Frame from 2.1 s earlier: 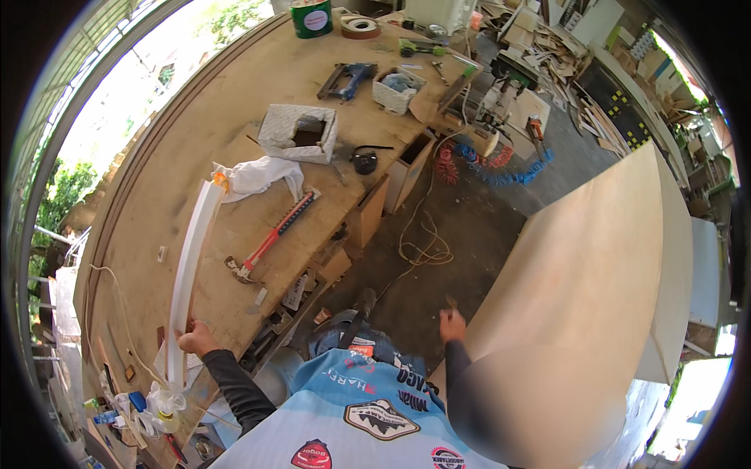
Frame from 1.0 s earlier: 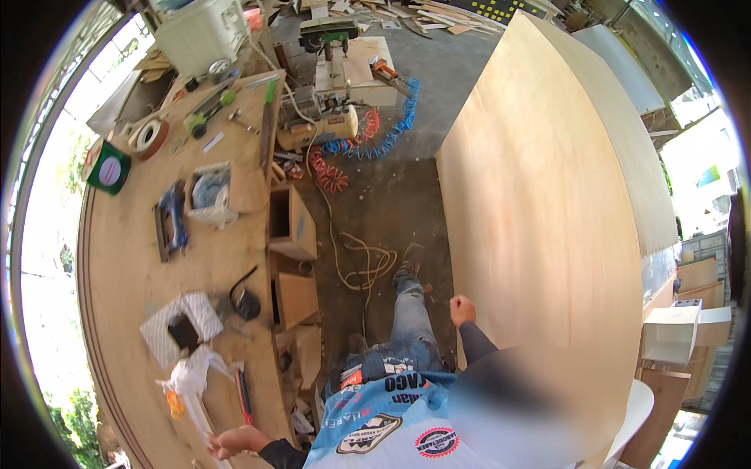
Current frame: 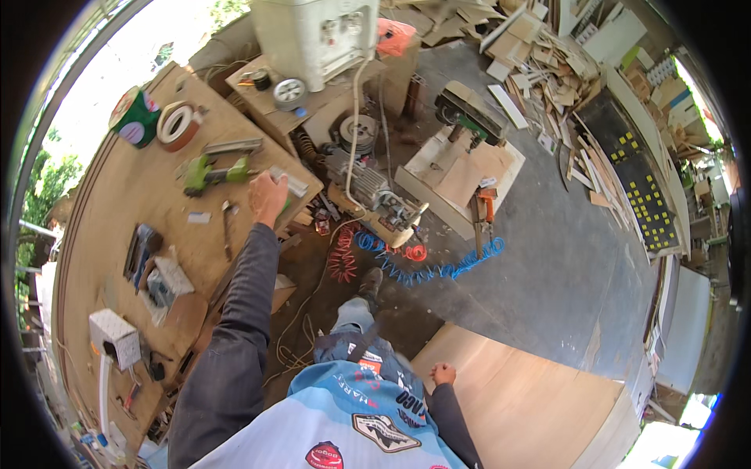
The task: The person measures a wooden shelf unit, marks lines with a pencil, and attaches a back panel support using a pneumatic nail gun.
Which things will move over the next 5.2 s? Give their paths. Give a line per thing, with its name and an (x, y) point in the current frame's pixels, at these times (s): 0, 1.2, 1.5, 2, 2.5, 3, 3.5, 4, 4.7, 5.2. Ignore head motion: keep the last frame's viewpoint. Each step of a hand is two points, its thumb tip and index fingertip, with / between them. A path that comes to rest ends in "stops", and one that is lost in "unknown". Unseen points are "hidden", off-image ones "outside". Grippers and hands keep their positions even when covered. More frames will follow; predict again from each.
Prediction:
orange pneumatic nail gun: (485, 205) (487, 202) (498, 203) (563, 215) (563, 357) outside outside outside outside outside
silver strip of nails: (289, 182) (423, 238) (433, 219) (539, 193) (544, 311) outside outside outside outside outside
blue coiled air hose: (428, 273) (428, 273) (442, 275) (425, 285) (396, 310) (351, 368) (325, 380) (350, 393) (318, 412) (256, 418)
left hand: (281, 180)/(270, 185) (406, 249)/(395, 254) (412, 229)/(406, 231) (520, 202)/(530, 193) (520, 303)/(534, 302) outside outside outside outside outside
right hand: (438, 361)/(435, 363) (476, 225)/(482, 224) (479, 225)/(479, 226) (512, 242)/(519, 240) (490, 337)/(501, 339) outside outside outside outside outside

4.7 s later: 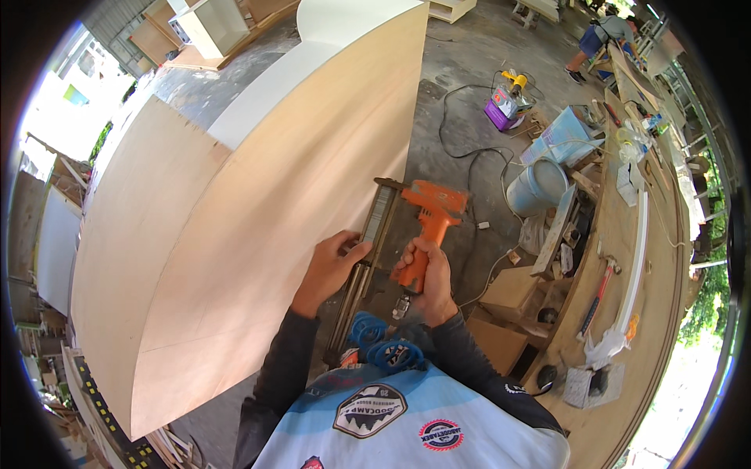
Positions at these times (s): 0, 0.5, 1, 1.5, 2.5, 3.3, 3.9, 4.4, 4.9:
orange pneumatic nail gun: (427, 217) (457, 191) (471, 190) (473, 167) (433, 116) (429, 108) (427, 110) (424, 121) (412, 129)
silver strip of nails: (377, 218) (423, 204) (437, 202) hidden hidden hidden hidden hidden hidden
blue coiled air hose: (375, 340) (463, 300) (451, 272) (413, 274) (415, 215) (422, 208) (422, 210) (422, 220) (414, 231)
left hand: (362, 242)/(364, 246) (423, 227)/(425, 236) (455, 266)/(440, 259) (347, 173)/(358, 165) (324, 209)/(327, 172) unknown
right hand: (422, 238)/(415, 248) (465, 212)/(462, 222) (475, 204)/(472, 213) (462, 181)/(457, 184) (433, 125)/(422, 121) (430, 119)/(419, 115) (428, 122)/(417, 117) (424, 135)/(413, 130) (412, 144)/(400, 139)

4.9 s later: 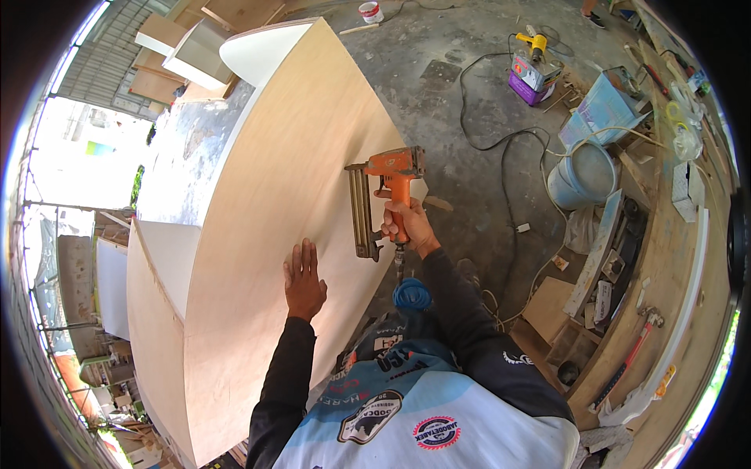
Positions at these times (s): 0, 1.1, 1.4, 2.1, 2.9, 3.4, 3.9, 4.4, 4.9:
orange pneumatic nail gun: (390, 179) (387, 183) (387, 183) (373, 212) (374, 213) (370, 218) (362, 242) (355, 248) (352, 252)
blue coiled air hose: (412, 295) (408, 299) (409, 302) (398, 322) (394, 324) (392, 326) (391, 339) (386, 342) (385, 344)
right hand: (389, 204)/(379, 194) (388, 207)/(377, 198) (387, 207)/(377, 198) (373, 240)/(363, 229) (372, 242)/(363, 233) (370, 247)/(360, 236) (363, 272)/(353, 260) (356, 278)/(347, 266) (354, 282)/(345, 271)

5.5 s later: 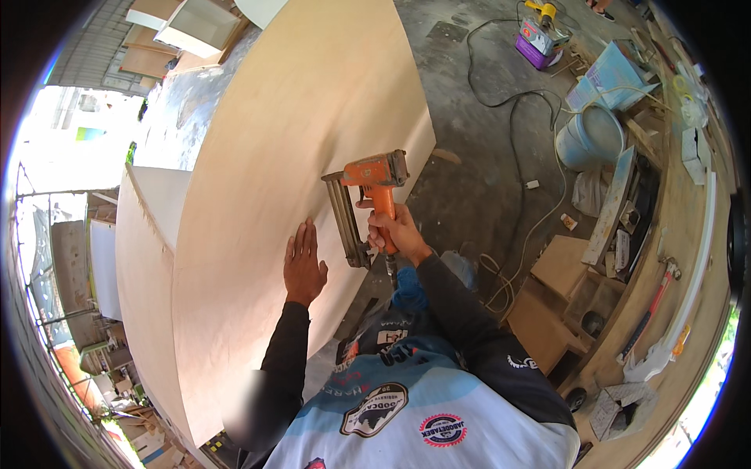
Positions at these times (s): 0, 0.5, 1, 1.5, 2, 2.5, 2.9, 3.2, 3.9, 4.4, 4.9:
orange pneumatic nail gun: (371, 185) (359, 206) (356, 207) (358, 208) (355, 209) (354, 212) (349, 230) (340, 239) (339, 244) (344, 244) (426, 224)
blue coiled air hose: (408, 287) (396, 315) (387, 319) (387, 321) (386, 322) (384, 325) (385, 331) (381, 338) (381, 339) (383, 339) (391, 292)
left hand: (321, 263)/(311, 226) (304, 289)/(293, 254) (306, 288)/(295, 253) unknown
right hand: (373, 218)/(361, 206) (361, 237)/(350, 224) (357, 237)/(348, 223) (357, 237)/(348, 224) (356, 238)/(347, 225) (354, 243)/(345, 231) (351, 261)/(341, 246) (344, 270)/(334, 256) (342, 274)/(332, 261) (348, 273)/(339, 261) (415, 222)/(412, 225)

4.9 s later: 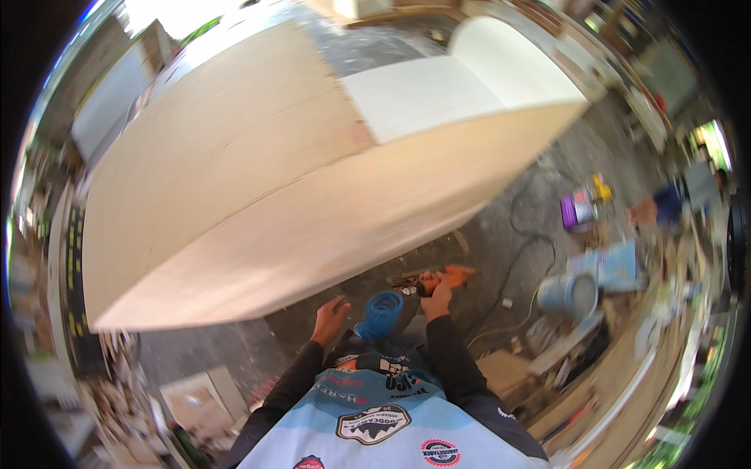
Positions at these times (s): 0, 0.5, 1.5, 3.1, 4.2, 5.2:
orange pneumatic nail gun: (444, 279) (377, 289) outside hidden hidden hidden
blue coiled air hose: (380, 313) (351, 363) (364, 438) hidden hidden hidden
left hand: (347, 306)/(341, 297) (383, 332)/(364, 317) outside (498, 304)/(466, 257) (632, 85)/(635, 80) (495, 160)/(497, 163)
right hand: (437, 273)/(433, 273) (370, 299)/(367, 303) (321, 365)/(320, 366) (465, 287)/(461, 288) (550, 179)/(547, 182) (486, 89)/(486, 92)

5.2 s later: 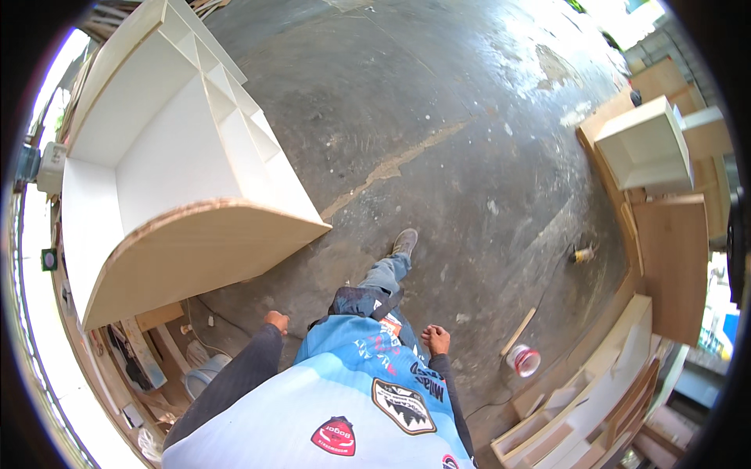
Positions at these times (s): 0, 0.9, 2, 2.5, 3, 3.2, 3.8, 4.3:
left hand: (288, 315)/(287, 318) (399, 173)/(396, 179) (364, 20)/(361, 26) (418, 45)/(419, 51) (349, 5)/(348, 12) outside/(332, 2) outside outside
right hand: (430, 325)/(427, 325) (505, 141)/(504, 146) (439, 19)/(442, 23) (415, 1)/(414, 5) outside/(391, 2) outside outside outside

